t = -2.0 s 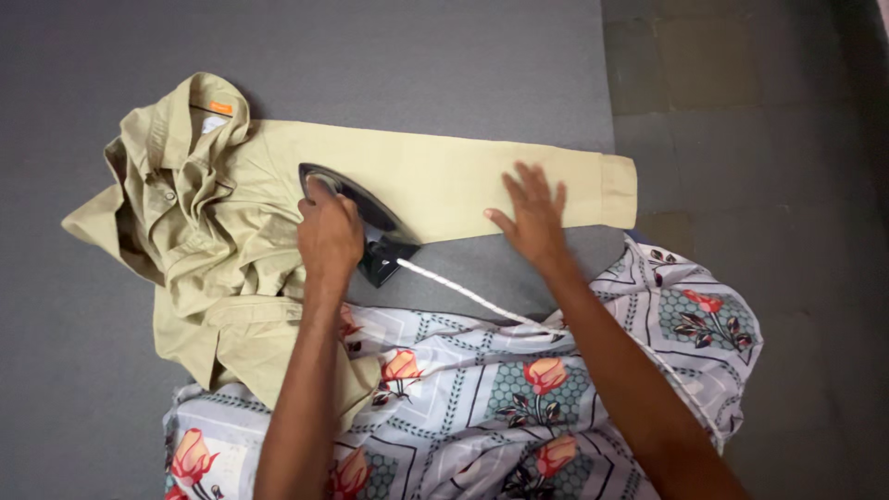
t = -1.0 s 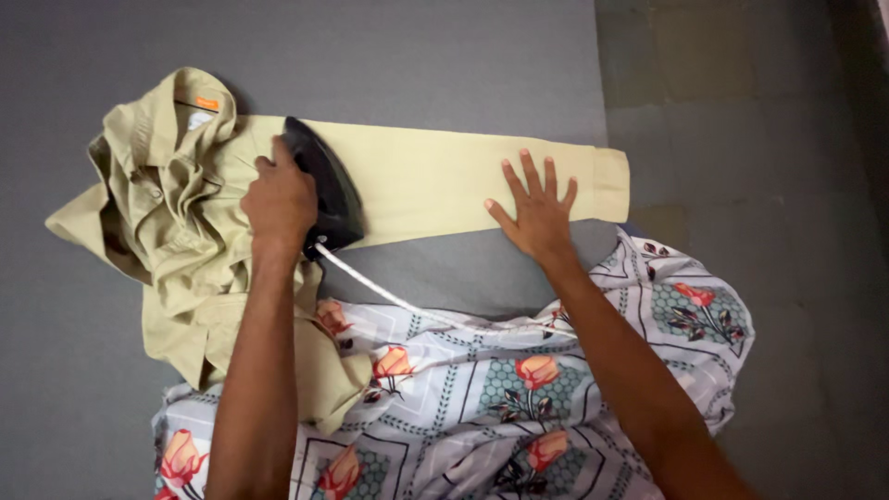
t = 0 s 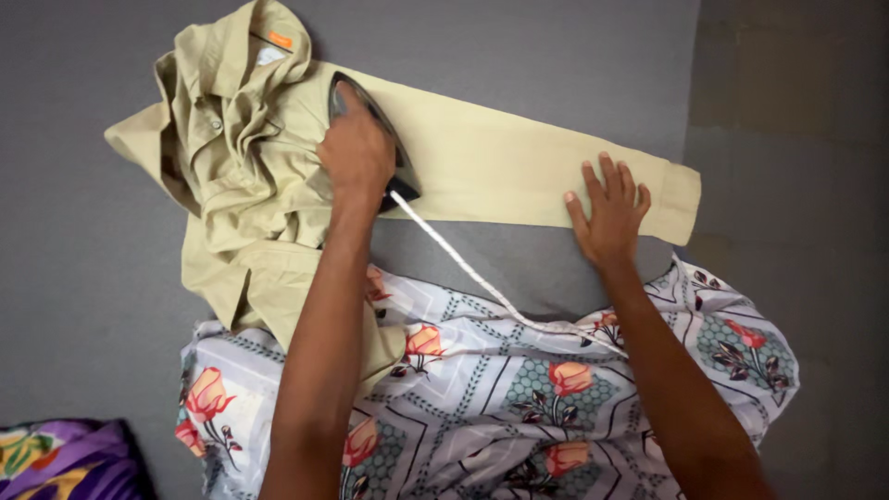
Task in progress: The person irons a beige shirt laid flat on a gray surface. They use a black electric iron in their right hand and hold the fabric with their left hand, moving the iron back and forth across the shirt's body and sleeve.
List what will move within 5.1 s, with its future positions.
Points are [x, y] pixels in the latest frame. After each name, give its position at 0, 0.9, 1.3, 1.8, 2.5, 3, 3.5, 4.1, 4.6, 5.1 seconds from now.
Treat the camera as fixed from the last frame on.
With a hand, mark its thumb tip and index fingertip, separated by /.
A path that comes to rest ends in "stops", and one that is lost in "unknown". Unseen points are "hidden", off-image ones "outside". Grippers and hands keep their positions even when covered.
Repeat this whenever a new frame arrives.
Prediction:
black electric iron: [372, 142] [381, 148] [393, 168] [379, 131] [396, 155] [392, 153] [413, 180] [421, 180] [442, 184] [456, 176]
left hand: [372, 130]/[332, 84] [378, 137]/[339, 90] [392, 161]/[357, 114] [375, 111]/[334, 69] [393, 137]/[361, 95] [388, 134]/[357, 95] [413, 168]/[387, 128] [425, 169]/[405, 126] [447, 172]/[430, 130] [464, 165]/[445, 119]

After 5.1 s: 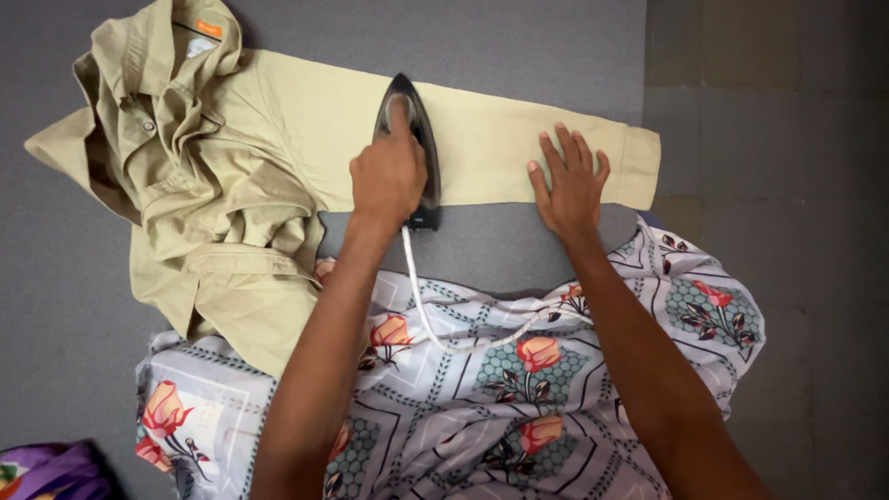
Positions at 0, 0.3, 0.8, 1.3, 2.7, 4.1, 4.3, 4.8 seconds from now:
black electric iron: [407, 153] [415, 190] [431, 143] [446, 178] [471, 172] [529, 188] [546, 184] [566, 164]
left hand: [414, 140]/[390, 94] [426, 183]/[404, 136] [448, 125]/[422, 84] [473, 162]/[438, 120] [332, 184]/[312, 151] stops
right hand: [532, 167]/[544, 138] [534, 168]/[545, 137] [535, 168]/[547, 138] [534, 165]/[545, 134] [467, 172]/[484, 123] [531, 187]/[551, 140] [552, 186]/[571, 141] [573, 166]/[596, 123]

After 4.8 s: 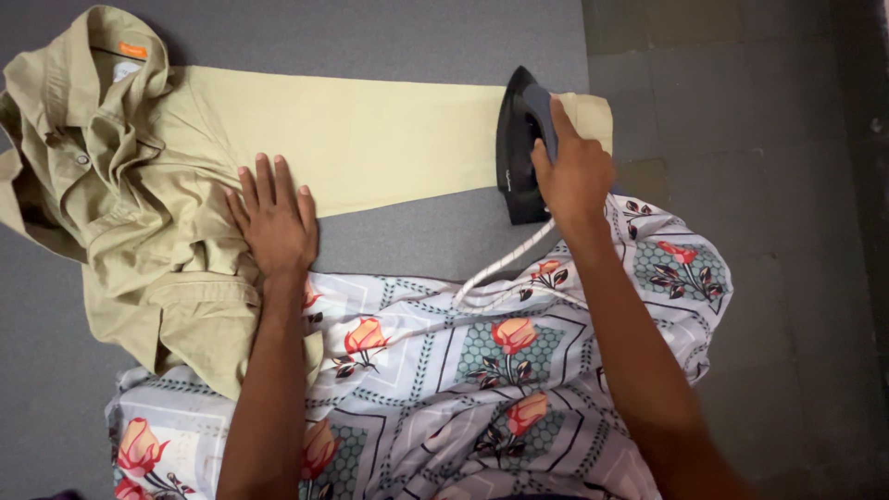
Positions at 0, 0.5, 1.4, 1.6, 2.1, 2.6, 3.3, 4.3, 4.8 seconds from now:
black electric iron: [532, 144] [543, 138] [547, 139] [538, 151] [523, 122] [458, 110] [447, 128] [419, 106] [425, 108]
right hand: [539, 145]/[557, 100] [550, 130]/[571, 86] [554, 134]/[576, 89] [550, 140]/[564, 100] [544, 115]/[534, 91] [458, 99]/[469, 70] [456, 108]/[464, 94] [418, 76]/[431, 60] [425, 81]/[438, 66]

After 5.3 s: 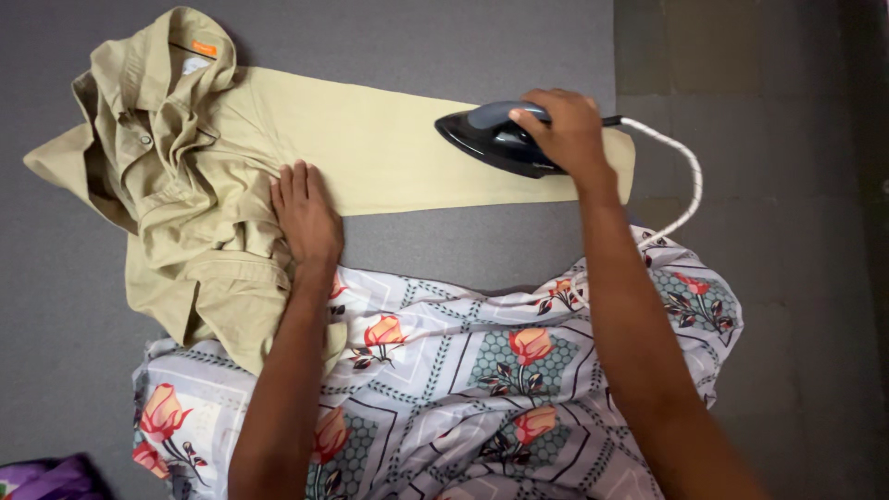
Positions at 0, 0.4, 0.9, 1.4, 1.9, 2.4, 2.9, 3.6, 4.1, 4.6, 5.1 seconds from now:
black electric iron: [507, 139] [428, 125] [495, 144] [504, 144] [442, 138] [534, 147] [431, 121] [405, 123] [548, 144] [478, 138] [392, 143]
left hand: [320, 196]/[310, 166] [318, 199]/[307, 166] [314, 193]/[309, 163] [312, 173]/[290, 147] [305, 172]/[288, 148] [308, 172]/[291, 149] [303, 177]/[287, 150] [301, 185]/[285, 150] [302, 181]/[286, 149] [301, 181]/[286, 151] [292, 187]/[283, 163]
right hand: [512, 114]/[524, 104] [422, 102]/[436, 91] [498, 126]/[507, 113] [506, 122]/[519, 110] [435, 123]/[447, 106] [538, 124]/[548, 115] [426, 98]/[441, 87] [403, 105]/[411, 95] [562, 125]/[563, 110] [483, 119]/[487, 108] [389, 125]/[392, 104]

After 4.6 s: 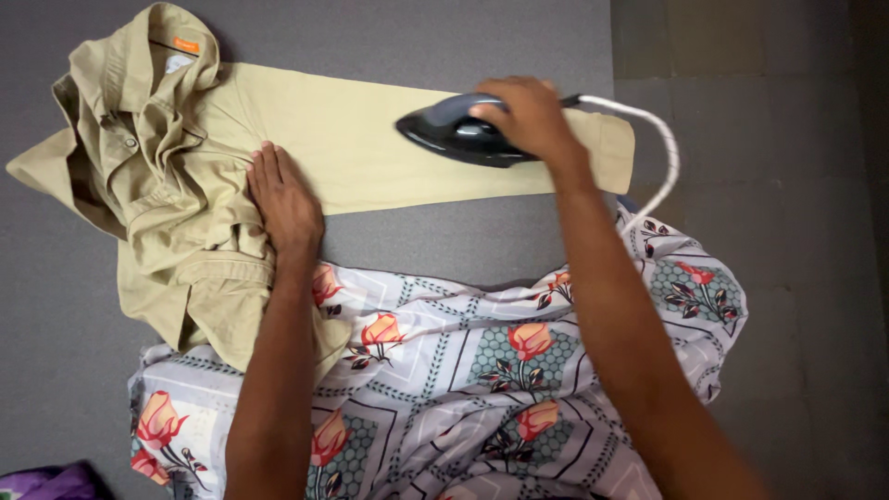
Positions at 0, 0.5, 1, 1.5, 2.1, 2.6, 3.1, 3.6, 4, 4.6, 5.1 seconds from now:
black electric iron: [469, 131] [382, 137] [511, 145] [495, 153] [401, 167] [532, 157] [502, 161] [414, 170] [492, 159] [519, 139] [380, 135]
left hand: [293, 178]/[277, 147] [284, 183]/[274, 160] [286, 183]/[275, 159] [288, 183]/[276, 157] [288, 188]/[274, 157] [288, 185]/[275, 157] [289, 185]/[276, 157] [287, 186]/[275, 156] [288, 186]/[277, 157] [271, 160]/[252, 129] [253, 163]/[238, 134]
right hand: [473, 111]/[477, 100] [378, 119]/[381, 98] [522, 130]/[522, 113] [499, 136]/[502, 123] [400, 155]/[400, 138] [543, 142]/[543, 127] [509, 147]/[510, 134] [416, 160]/[416, 144] [500, 145]/[502, 129] [527, 121]/[531, 108] [377, 121]/[385, 102]

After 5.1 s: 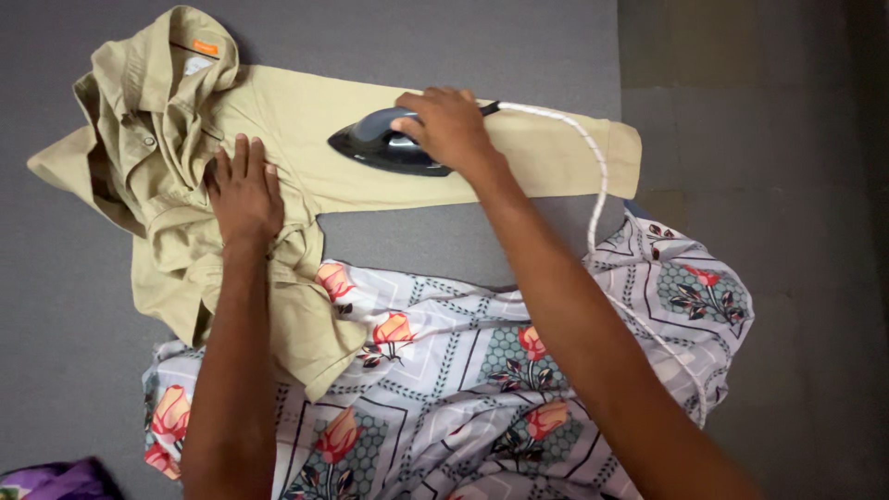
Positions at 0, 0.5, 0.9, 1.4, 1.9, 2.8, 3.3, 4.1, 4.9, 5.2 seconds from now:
black electric iron: [396, 142] [460, 162] [538, 166] [469, 154] [490, 170] [458, 168] [518, 176] [394, 190] [431, 161] [385, 129]
left hand: [271, 169]/[256, 140] [274, 169]/[260, 136] [290, 165]/[276, 129] [285, 167]/[270, 135] [287, 168]/[272, 135] stops
right hand: [393, 128]/[401, 108] [466, 149]/[469, 134] [550, 150]/[552, 134] [470, 141]/[475, 125] [497, 156]/[499, 141] [462, 152]/[467, 136] [529, 164]/[528, 144] [397, 180]/[400, 162] [428, 142]/[448, 131] [375, 106]/[396, 91]

